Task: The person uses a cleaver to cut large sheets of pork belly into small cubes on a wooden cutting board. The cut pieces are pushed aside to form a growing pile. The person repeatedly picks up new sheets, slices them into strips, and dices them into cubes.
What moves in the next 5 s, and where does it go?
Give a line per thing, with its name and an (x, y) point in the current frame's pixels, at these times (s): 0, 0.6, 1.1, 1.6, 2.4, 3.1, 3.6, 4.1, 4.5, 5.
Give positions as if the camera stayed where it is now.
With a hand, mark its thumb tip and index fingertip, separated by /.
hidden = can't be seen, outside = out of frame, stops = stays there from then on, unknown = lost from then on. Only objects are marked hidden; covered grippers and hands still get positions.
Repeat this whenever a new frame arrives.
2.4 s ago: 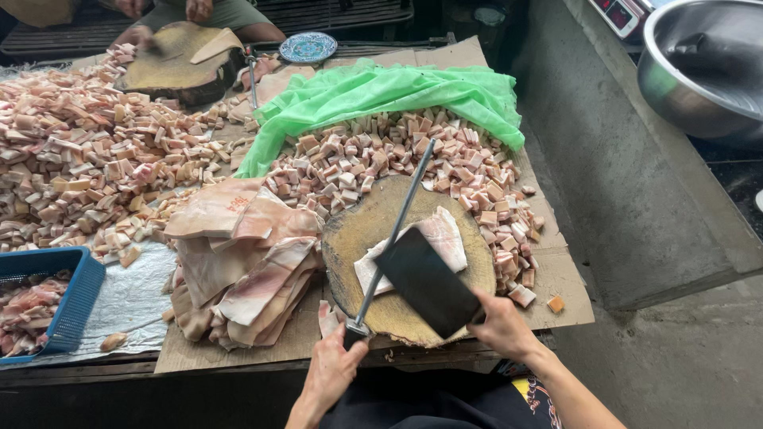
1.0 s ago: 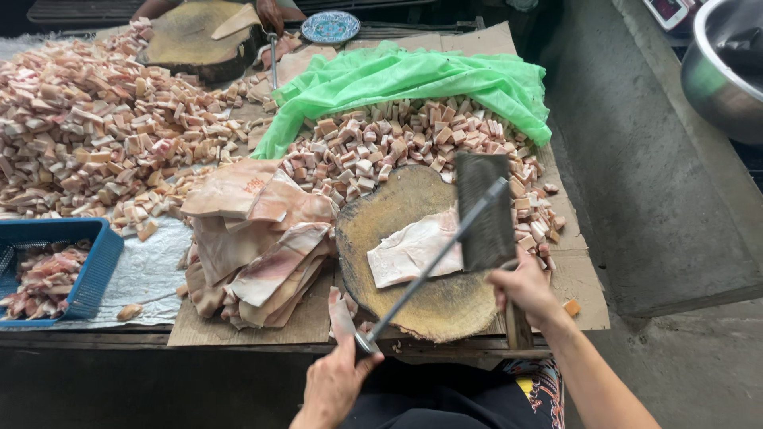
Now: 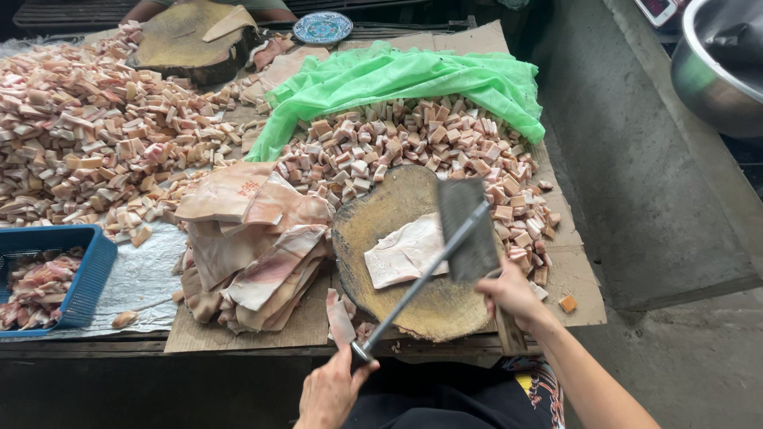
steel cleaver: (469, 235) (429, 295) (433, 302) (432, 310) (520, 200) (441, 271) (503, 266) (491, 264) (426, 252) (394, 245)
honing steel with black handle: (411, 292) (384, 270) (384, 267) (384, 268) (410, 315) (381, 289) (318, 250) (331, 251) stops
pork belly sheet: (409, 250) (409, 250) (409, 250) (409, 250) (409, 250) (409, 250) (409, 250) (438, 239) (429, 249) (424, 250)
left hand: (377, 363)/(354, 343) (361, 341)/(333, 340) (358, 336)/(334, 335) (355, 344)/(329, 351) (374, 387)/(350, 375) (364, 365)/(353, 369) (313, 300)/(297, 295) (400, 253)/(384, 248) (374, 272)/(365, 264) (354, 274)/(349, 269)
right hand: (476, 288)/(479, 261) (468, 340)/(457, 307) (474, 347)/(462, 308) (475, 352)/(460, 317) (500, 267)/(511, 254) (470, 321)/(472, 279) (504, 320)/(515, 289) (494, 324)/(511, 307) (450, 315)/(456, 301) (422, 299)/(430, 289)

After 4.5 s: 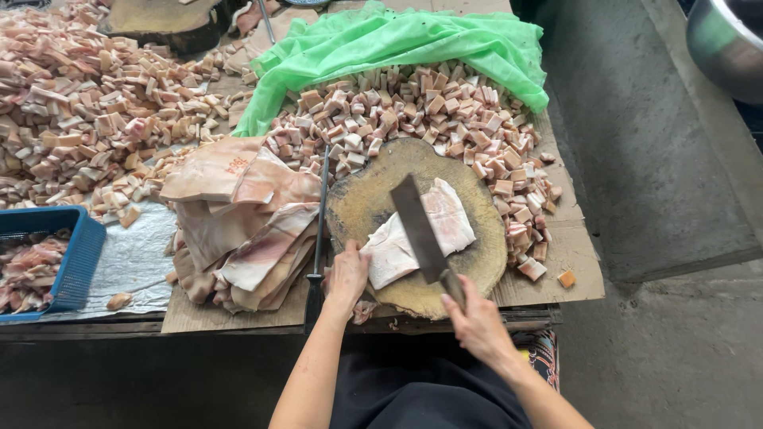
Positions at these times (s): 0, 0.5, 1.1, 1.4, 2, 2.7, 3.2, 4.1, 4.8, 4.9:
steel cleaver: (421, 234) (387, 228) (383, 247) (363, 215) (403, 242) (400, 241) (376, 204) (464, 213) (461, 245) (442, 239)
pork belly sheet: (423, 234) (418, 233) (425, 235) (428, 228) (433, 230) (433, 230) (438, 226) (434, 231) (439, 250) (449, 244)
short pork strip: hidden hidden hidden (368, 275) (347, 271) (393, 271) stops
short pork strip: hidden hidden hidden hidden hidden hidden (403, 272) (354, 242) stops
left hand: (367, 254)/(358, 246) (347, 257)/(342, 252) (373, 265)/(362, 257) (376, 271)/(370, 264) (350, 268)/(347, 268) (358, 247)/(350, 233) (394, 263)/(383, 249) (418, 222)/(410, 210) (401, 243)/(400, 223) (398, 244)/(396, 226)
right hand: (445, 298)/(452, 283) (417, 283)/(425, 272) (411, 300)/(422, 284) (387, 258)/(399, 252) (432, 291)/(441, 274) (428, 290)/(437, 274) (401, 251)/(411, 241) (480, 267)/(494, 256) (483, 304)/(491, 294) (468, 300)/(476, 285)

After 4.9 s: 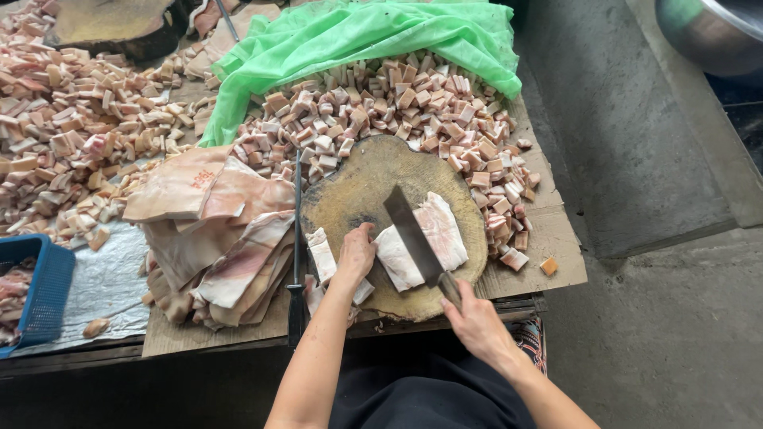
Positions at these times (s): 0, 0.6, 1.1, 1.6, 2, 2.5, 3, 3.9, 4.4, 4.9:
steel cleaver: (415, 238) (432, 201) (376, 220) (418, 230) (475, 133) (391, 203) (429, 187) (481, 131) (427, 222) (445, 204)
pork belly sheet: (423, 242) (406, 256) (424, 241) (422, 242) (422, 242) (432, 229) (420, 244) (431, 235) (445, 232) (444, 252)
thick pork strip: hidden hidden (383, 276) (340, 268) (355, 248) stops
left hand: (374, 244)/(372, 226) (353, 243)/(348, 231) (386, 257)/(378, 254) (338, 240)/(323, 217) (362, 241)/(352, 224) (405, 254)/(391, 243) (392, 252)/(391, 249) (363, 235)/(352, 210) (416, 245)/(402, 228) (417, 254)/(417, 239)
right hand: (445, 299)/(452, 282) (437, 287)/(445, 270) (401, 266)/(412, 253) (441, 284)/(452, 268) (459, 249)/(467, 243) (414, 256)/(427, 241) (451, 269)/(460, 260) (469, 239)/(477, 233) (446, 275)/(458, 263) (467, 269)/(475, 262)

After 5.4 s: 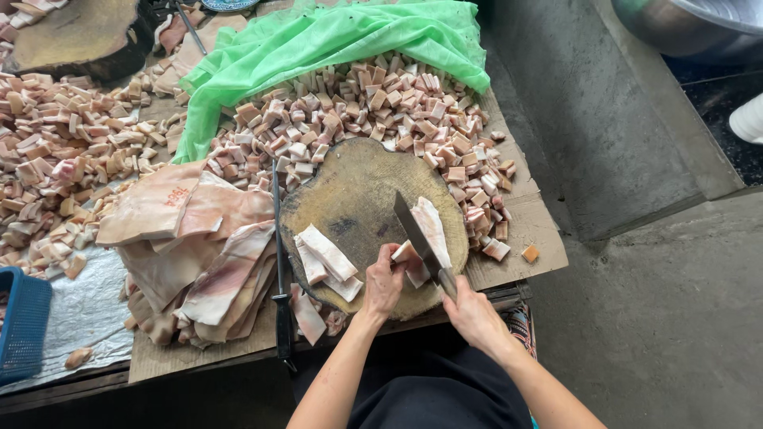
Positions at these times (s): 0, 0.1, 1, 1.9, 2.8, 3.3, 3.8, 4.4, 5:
steel cleaver: (417, 236) (418, 235) (460, 223) (386, 234) (404, 197) (401, 250) (407, 238) (427, 234) (404, 233)
pork belly sheet: (432, 234) (429, 234) (400, 253) (400, 253) (399, 258) (414, 227) stops
thick pork strip: (328, 253) (328, 253) (332, 262) (339, 232) stops
thick pork strip: (410, 261) (411, 264) (336, 255) hidden (349, 227) stops
long pork strip: hidden hidden hidden (391, 263) (391, 265) (394, 276) (381, 283) (371, 287) (382, 277)
left hand: (402, 260)/(399, 248) (403, 261)/(401, 250) (367, 289)/(363, 253) (354, 244)/(345, 224) (380, 257)/(383, 242) (384, 269)/(384, 260) (362, 274)/(355, 247) (368, 260)/(369, 255) (380, 251)/(366, 242)
right hand: (443, 294)/(454, 282) (444, 292)/(455, 282) (473, 274)/(483, 263) (412, 280)/(423, 262) (430, 251)/(445, 235) (429, 314)/(441, 301) (435, 291)/(445, 279) (439, 293)/(451, 279) (426, 289)/(437, 267)

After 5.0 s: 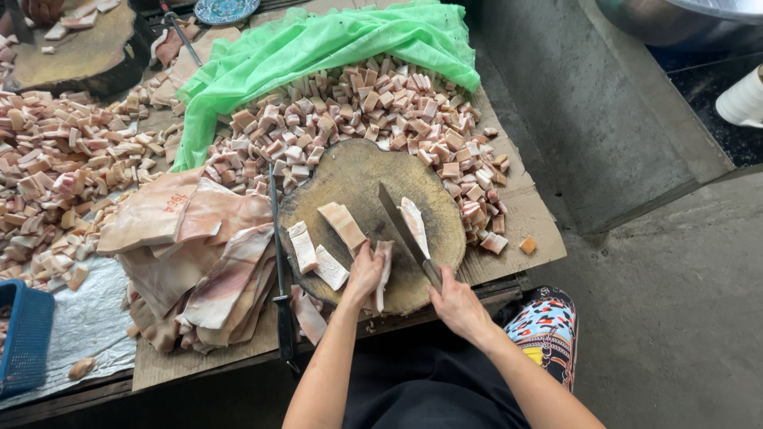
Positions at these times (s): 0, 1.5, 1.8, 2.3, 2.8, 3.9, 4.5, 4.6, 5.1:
steel cleaver: (403, 229) (467, 219) (446, 262) (426, 242) (427, 269) (417, 273) (414, 265) (427, 260) (425, 256)
long pork strip: (383, 274) (408, 254) (398, 265) (399, 261) (397, 264) (394, 266) stops
left hand: (380, 248)/(366, 240) (383, 256)/(386, 252) (374, 263)/(372, 257) (392, 266)/(391, 261) (392, 265)/(390, 261) (388, 264)/(388, 262) (390, 262)/(383, 263) (379, 262)/(374, 264) (384, 264)/(381, 261)
right hand: (426, 283)/(436, 262) (480, 278)/(482, 282) (473, 310)/(472, 322) (445, 286)/(447, 292) (447, 316)/(448, 322) (439, 322)/(442, 327) (442, 307)/(441, 311) (456, 303)/(455, 306) (450, 304)/(452, 312)

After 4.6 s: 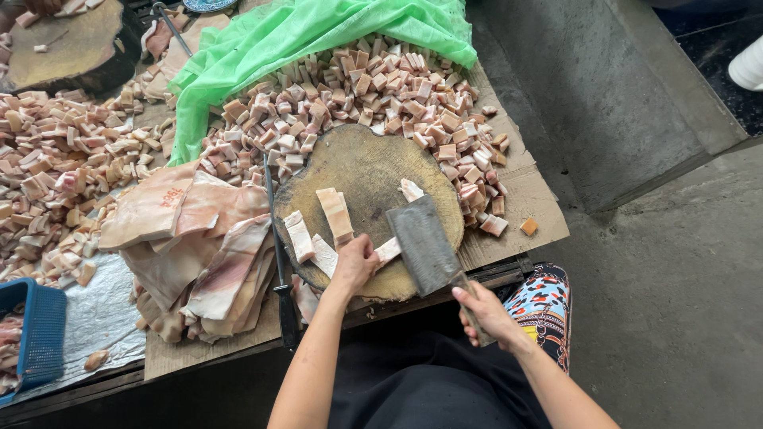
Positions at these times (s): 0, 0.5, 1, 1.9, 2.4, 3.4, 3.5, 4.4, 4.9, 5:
steel cleaver: (424, 248) (421, 244) (412, 260) (396, 234) (415, 244) (398, 253) (390, 240) (435, 223) (450, 226) (466, 216)
long pork strip: (387, 251) (388, 250) (381, 259) (376, 257) (382, 255) (373, 260) (374, 259) (391, 248) (405, 241) (402, 231)
left hand: (377, 252)/(371, 255) (381, 254)/(378, 251) (378, 253)/(375, 251) (368, 260)/(366, 256) (373, 259)/(366, 254) (373, 261)/(369, 258) (373, 260)/(369, 257) (371, 262)/(358, 256) (396, 245)/(389, 238) (395, 235)/(391, 224)
right hand: (455, 290)/(455, 293) (449, 291)/(452, 299) (439, 305)/(440, 312) (422, 275)/(421, 277) (442, 290)/(443, 296) (420, 295)/(425, 299) (413, 283)/(419, 286) (453, 273)/(458, 277) (472, 283)/(471, 286) (485, 279)/(483, 280)

